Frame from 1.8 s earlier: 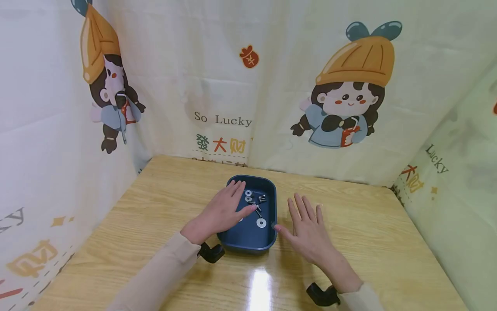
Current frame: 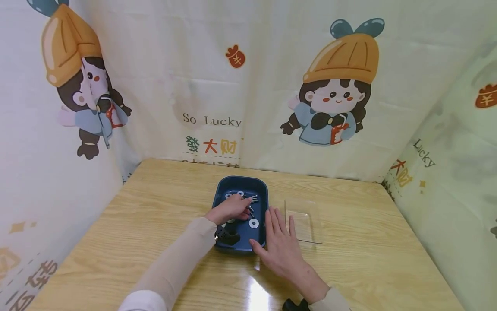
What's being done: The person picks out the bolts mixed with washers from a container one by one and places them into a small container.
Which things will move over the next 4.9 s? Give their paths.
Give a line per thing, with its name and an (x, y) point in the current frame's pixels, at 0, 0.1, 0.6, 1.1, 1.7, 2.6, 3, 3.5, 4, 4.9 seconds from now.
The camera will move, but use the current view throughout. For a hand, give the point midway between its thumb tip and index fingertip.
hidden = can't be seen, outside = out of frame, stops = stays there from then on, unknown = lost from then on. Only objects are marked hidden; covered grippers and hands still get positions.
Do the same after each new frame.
small metal bolt: (251, 211) (251, 211) (255, 208) (259, 206) (260, 210) (262, 209) (261, 206) (268, 204) (281, 201) (301, 212)
left hand: (250, 205) (250, 204) (251, 200) (258, 205) (259, 210) (264, 210) (263, 205) (271, 198) (282, 198) (303, 210)

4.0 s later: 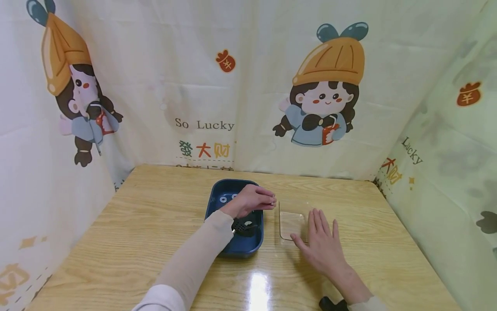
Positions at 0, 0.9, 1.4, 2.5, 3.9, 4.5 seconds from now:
small metal bolt: (274, 202) (295, 213) (302, 223) hidden hidden hidden
left hand: (275, 199) (296, 210) (304, 218) (302, 217) (283, 197) (263, 193)

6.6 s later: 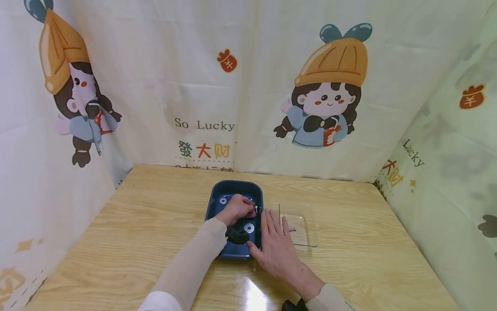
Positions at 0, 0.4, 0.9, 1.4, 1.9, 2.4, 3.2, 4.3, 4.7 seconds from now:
small metal bolt: (256, 209) (257, 211) (257, 211) (256, 210) (260, 207) (271, 206) (286, 211) (300, 220) (301, 226)
left hand: (254, 207) (257, 210) (257, 210) (256, 207) (261, 203) (273, 202) (288, 208) (301, 217) (303, 222)

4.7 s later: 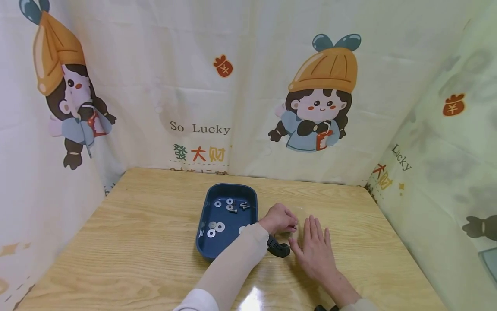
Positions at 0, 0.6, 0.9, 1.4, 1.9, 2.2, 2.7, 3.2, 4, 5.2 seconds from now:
small metal bolt: (234, 211) (234, 211) (234, 211) (234, 211) (234, 211) (234, 211) (234, 211) (234, 211) (246, 220) (251, 223)
left hand: (297, 224) (290, 216) (284, 212) (273, 206) (256, 201) (244, 200) (232, 202) (230, 203) (242, 213) (249, 223)

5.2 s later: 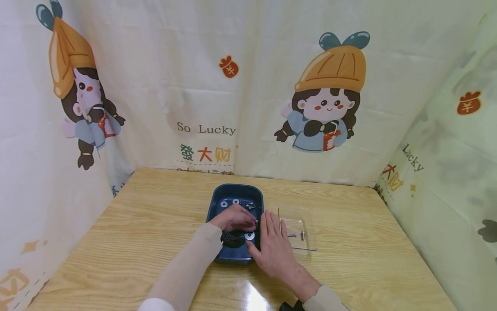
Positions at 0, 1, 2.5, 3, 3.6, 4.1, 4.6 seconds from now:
small metal bolt: (256, 222) (252, 218) (277, 212) (290, 219) (298, 224) stops
left hand: (254, 222) (253, 216) (279, 209) (293, 216) (300, 221) (302, 224) (296, 217)
right hand: (253, 230) (253, 230) (298, 227) (305, 230) (305, 230) unknown

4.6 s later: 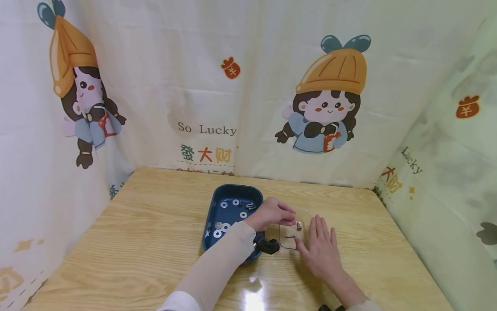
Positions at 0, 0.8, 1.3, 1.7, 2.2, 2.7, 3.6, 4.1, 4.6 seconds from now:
small metal bolt: (250, 206) (250, 206) (250, 206) (250, 206) (253, 206) (257, 210) (257, 215) (256, 212) (258, 208)
left hand: (297, 218) (271, 202) (252, 201) (246, 206) (249, 206) (256, 209) (256, 212) (256, 209) (259, 205)
right hand: (305, 229) (277, 222) (258, 224) (254, 227) (253, 228) (255, 228) (255, 229) (254, 227) (269, 223)

